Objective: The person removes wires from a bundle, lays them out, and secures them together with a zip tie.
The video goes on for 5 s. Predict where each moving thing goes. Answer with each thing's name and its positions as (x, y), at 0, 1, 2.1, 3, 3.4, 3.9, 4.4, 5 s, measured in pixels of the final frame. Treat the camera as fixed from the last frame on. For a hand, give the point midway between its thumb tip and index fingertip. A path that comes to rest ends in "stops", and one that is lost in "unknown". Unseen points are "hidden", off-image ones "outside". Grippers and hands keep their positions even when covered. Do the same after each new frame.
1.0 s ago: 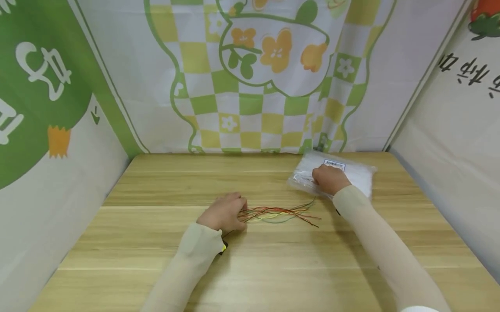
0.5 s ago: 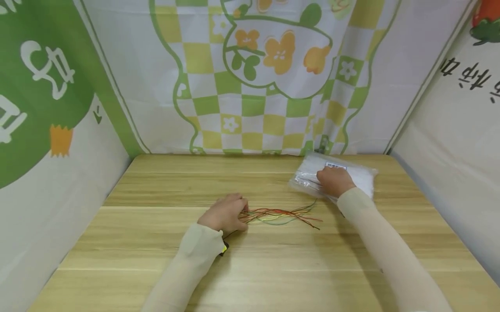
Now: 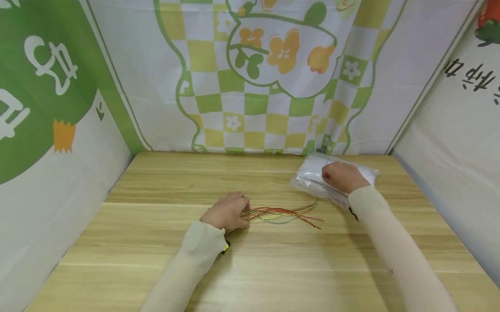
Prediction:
white zip tie: hidden (310, 161) (297, 182) (293, 231) (292, 250) (293, 258) (288, 251) (286, 246)
right hand: (318, 179) (297, 162) (282, 171) (271, 210) (268, 225) (269, 233) (268, 227) (270, 232)

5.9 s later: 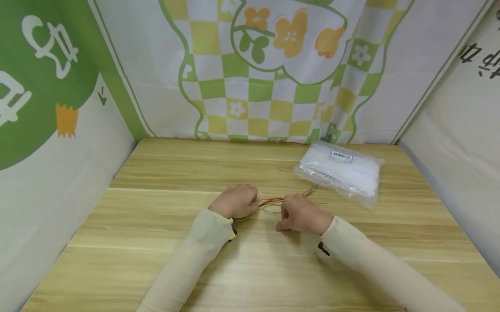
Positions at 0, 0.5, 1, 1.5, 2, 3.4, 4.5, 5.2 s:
white zip tie: (277, 224) (274, 219) (272, 213) (271, 213) (272, 214) (275, 209) (275, 204) (277, 204)
left hand: (247, 205) (250, 190) (260, 184) (261, 185) (260, 186) (265, 191) stops
right hand: (275, 225) (273, 222) (272, 219) (274, 239) (269, 235) (267, 197) (264, 188) (265, 190)

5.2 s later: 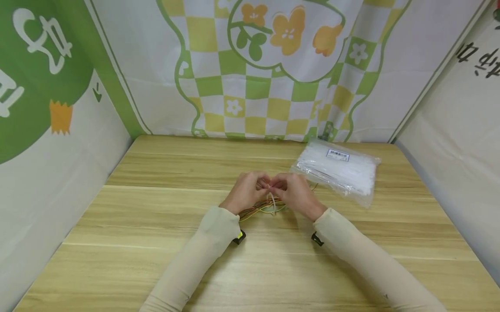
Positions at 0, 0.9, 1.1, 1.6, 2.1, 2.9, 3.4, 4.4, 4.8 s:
bundle of colored wires: (267, 205) (266, 204) (267, 203) (269, 201) (269, 202) (277, 198) (275, 196) (264, 188) (261, 190)
white zip tie: (273, 202) (271, 200) (273, 197) (272, 190) (271, 190) (277, 182) (274, 180) (260, 173) (258, 179)
left hand: (264, 187) (263, 188) (263, 188) (263, 194) (264, 195) (266, 199) (264, 198) (250, 195) (246, 196)
right hand: (262, 188) (262, 184) (265, 183) (268, 170) (263, 187) (268, 169) (266, 163) (262, 190) (261, 195)

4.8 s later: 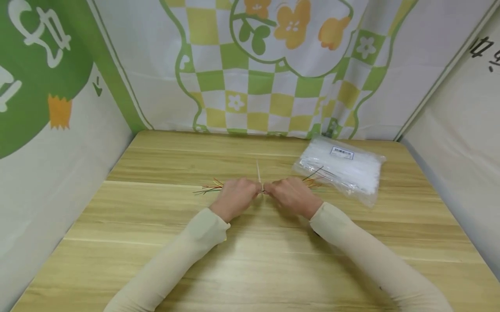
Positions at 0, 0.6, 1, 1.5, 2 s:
white zip tie: (259, 177) (256, 180) (249, 177) (252, 178) (254, 175)
left hand: (248, 194) (222, 188) (216, 187) (217, 191) (221, 194)
right hand: (263, 193) (273, 189) (280, 188) (283, 189) (281, 192)

